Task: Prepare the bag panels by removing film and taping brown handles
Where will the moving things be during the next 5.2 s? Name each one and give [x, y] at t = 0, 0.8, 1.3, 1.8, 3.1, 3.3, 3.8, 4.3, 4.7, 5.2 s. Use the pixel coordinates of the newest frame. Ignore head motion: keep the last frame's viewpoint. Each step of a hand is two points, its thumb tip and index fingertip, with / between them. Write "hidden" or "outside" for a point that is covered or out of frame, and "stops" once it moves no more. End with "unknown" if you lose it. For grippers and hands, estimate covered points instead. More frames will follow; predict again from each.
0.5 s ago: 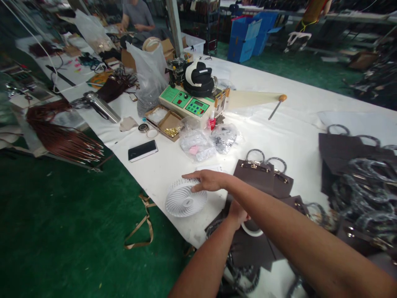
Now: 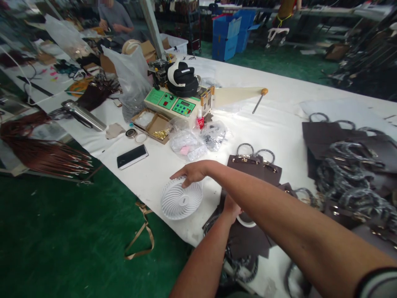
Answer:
white tape roll: hidden [257, 216] [276, 218] [283, 207] [268, 188] [269, 187] [268, 188] [267, 188] [244, 214] [234, 227]
right hand: [185, 189]/[171, 182] [260, 195]/[256, 193] [279, 204]/[276, 209] [292, 203]/[290, 207] [265, 160]/[264, 162] [264, 158]/[262, 160] [263, 156]/[261, 157] [259, 157]/[260, 160] [261, 160]/[259, 157] [245, 166]/[248, 164]

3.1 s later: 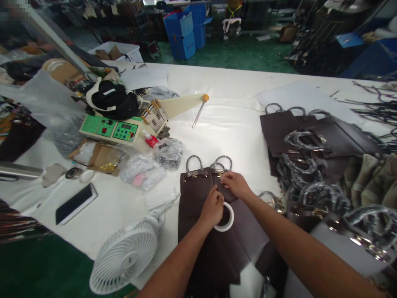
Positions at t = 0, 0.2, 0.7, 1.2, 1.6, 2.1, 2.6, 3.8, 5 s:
white tape roll: [223, 217] [225, 215] [224, 216] [221, 219] [193, 269] [193, 277] [197, 275] [197, 272] [197, 285]
brown bag panel: [226, 192] [226, 192] [229, 193] [227, 195] [225, 197] [223, 202] [222, 200] stops
brown bag panels with gold clasps: [239, 242] [239, 242] [239, 242] [239, 242] [239, 242] [239, 242] [239, 242] [239, 242] [227, 244]
left hand: [223, 196]/[224, 201] [222, 195]/[224, 201] [221, 197]/[224, 203] [218, 199]/[221, 204] [193, 244]/[201, 241] [186, 253]/[189, 245] [192, 246]/[191, 236] [191, 245]/[192, 238] [195, 250]/[194, 254]
right hand: [221, 179]/[220, 181] [221, 175]/[220, 177] [220, 172]/[221, 172] [217, 175]/[219, 176] [218, 177]/[218, 173] [202, 189]/[208, 184] [224, 182]/[220, 178] [215, 175]/[214, 176] [258, 254]/[251, 245]

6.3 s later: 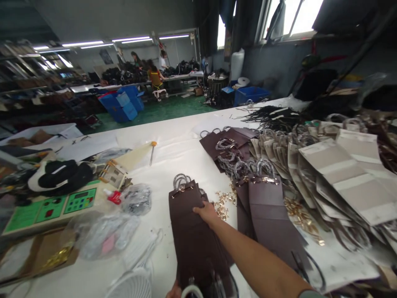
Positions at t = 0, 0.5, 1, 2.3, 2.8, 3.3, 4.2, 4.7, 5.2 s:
white tape roll: hidden hidden outside [206, 249] [200, 242] [193, 224] [192, 217] [190, 227] [196, 231]
brown bag panel: [190, 233] [190, 233] [190, 233] [190, 233] [190, 233] [190, 233] [190, 233] [228, 253] [231, 248]
brown bag panel: [200, 232] [253, 233] hidden hidden hidden hidden hidden hidden hidden
brown bag panels with gold clasps: [195, 236] [253, 219] [285, 227] [266, 203] stops
right hand: [192, 208]/[194, 205] [280, 208]/[268, 201] [295, 211]/[296, 199] [212, 237]/[214, 234] [194, 213]/[197, 214] [191, 201]/[191, 203] [189, 197]/[190, 199] [195, 202]/[199, 203] [201, 217]/[204, 214]

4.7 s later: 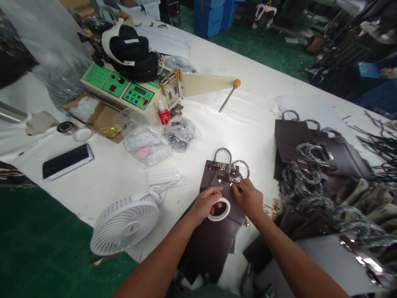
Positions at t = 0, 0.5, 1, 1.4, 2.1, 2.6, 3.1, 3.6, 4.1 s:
white tape roll: [219, 209] [225, 222] [231, 230] [232, 219] [217, 211] [218, 212] [219, 193] [220, 186] [215, 188]
brown bag panel: [215, 228] [225, 236] stops
brown bag panel: [211, 178] [211, 178] [211, 178] [211, 178] [211, 178] [211, 178] [211, 178] [211, 178] [214, 193]
left hand: [221, 195]/[223, 196] [231, 220]/[231, 215] [239, 229]/[226, 206] [234, 219]/[233, 221] [218, 193]/[218, 197] [217, 194]/[218, 197] [220, 176]/[219, 172] [219, 171]/[221, 171] [213, 175]/[214, 171]
right hand: [234, 185]/[236, 189] [243, 217]/[241, 210] [238, 228]/[235, 229] [240, 214]/[240, 203] [225, 173]/[225, 175] [223, 165]/[223, 168] [222, 166]/[225, 163] [224, 165]/[222, 166] [222, 166]/[222, 167]

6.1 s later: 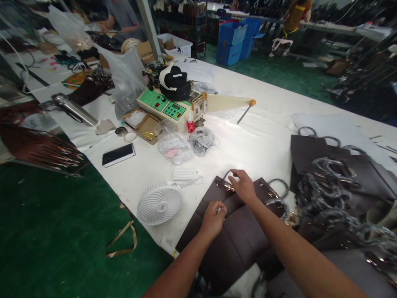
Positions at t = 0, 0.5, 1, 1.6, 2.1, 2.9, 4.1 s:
white tape roll: [219, 211] [231, 220] [236, 222] [238, 215] [229, 221] [225, 199] [176, 231]
left hand: [226, 208]/[226, 211] [238, 218]/[236, 217] [244, 225]/[241, 218] [240, 217]/[240, 217] [237, 209]/[237, 212] [226, 186]/[226, 188] [156, 220]/[164, 216]
right hand: [231, 178]/[231, 172] [234, 219]/[234, 223] [240, 223]/[241, 228] [242, 216]/[243, 218] [241, 210]/[243, 214] [231, 186]/[232, 189] [227, 193]/[227, 198]

